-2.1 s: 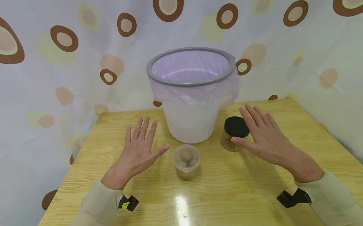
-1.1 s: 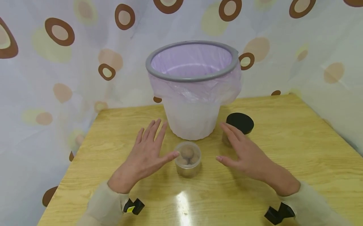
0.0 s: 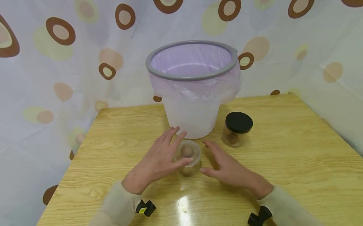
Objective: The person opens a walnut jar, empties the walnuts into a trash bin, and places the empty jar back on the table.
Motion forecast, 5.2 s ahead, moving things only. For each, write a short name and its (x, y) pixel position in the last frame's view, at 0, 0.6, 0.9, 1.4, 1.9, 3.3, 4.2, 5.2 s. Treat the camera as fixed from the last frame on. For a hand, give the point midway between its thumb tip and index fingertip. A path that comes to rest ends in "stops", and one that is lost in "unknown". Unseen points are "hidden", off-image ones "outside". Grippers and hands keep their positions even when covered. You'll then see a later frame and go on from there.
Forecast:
small clear plastic jar: (188, 161) (188, 161) (191, 159) (194, 158) (197, 154) (207, 148) (207, 144) (208, 145)
clear round plastic lid: (188, 153) (188, 153) (190, 151) (192, 151) (193, 148) (197, 145) stops
bunch of walnuts: (187, 156) (187, 156) (191, 154) (193, 154) (194, 150) (199, 144) (199, 143) hidden
left hand: (193, 144) (200, 149) (202, 149) (202, 150) (203, 146) (206, 143) (202, 139) (204, 140)
right hand: (205, 152) (194, 153) (190, 151) (189, 153) (191, 149) (203, 145) stops

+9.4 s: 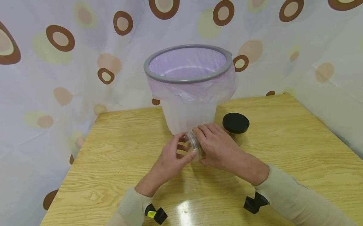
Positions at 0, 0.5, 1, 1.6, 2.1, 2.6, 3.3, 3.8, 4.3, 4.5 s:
clear round plastic lid: (192, 146) (193, 147) (193, 150) (193, 149) (194, 150) (196, 153) (194, 152) (190, 150) stops
left hand: (196, 141) (197, 146) (198, 149) (198, 145) (197, 143) (201, 152) (200, 151) (198, 146) stops

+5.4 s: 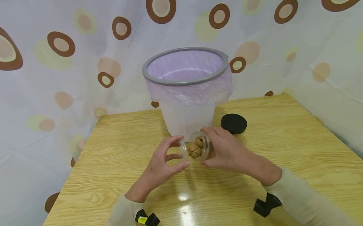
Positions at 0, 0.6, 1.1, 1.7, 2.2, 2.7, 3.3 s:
small clear plastic jar: (204, 146) (211, 134) (214, 120) (215, 107) (216, 95) (218, 79) (215, 51)
clear round plastic lid: (184, 152) (177, 168) (173, 172) (168, 172) stops
bunch of walnuts: (196, 148) (203, 135) (204, 122) (204, 111) (206, 98) (205, 81) (199, 52)
left hand: (191, 148) (187, 164) (184, 170) (180, 151) (163, 117) (155, 74) (169, 52)
right hand: (205, 145) (212, 133) (214, 120) (212, 107) (213, 100) (214, 84) (209, 56)

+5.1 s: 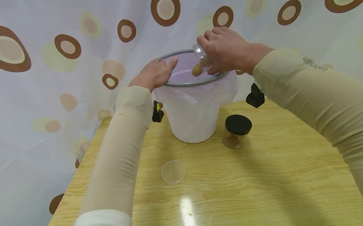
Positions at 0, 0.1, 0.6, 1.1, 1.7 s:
small clear plastic jar: (208, 54) (208, 54) (207, 54) (210, 48) (220, 45)
right hand: (208, 60) (209, 60) (212, 58) (214, 53) (221, 48)

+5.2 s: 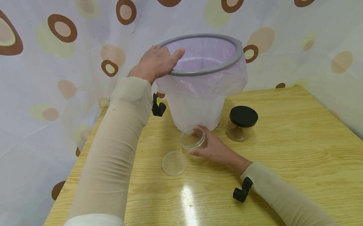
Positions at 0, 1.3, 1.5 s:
right hand: (194, 138) (208, 141) (214, 138)

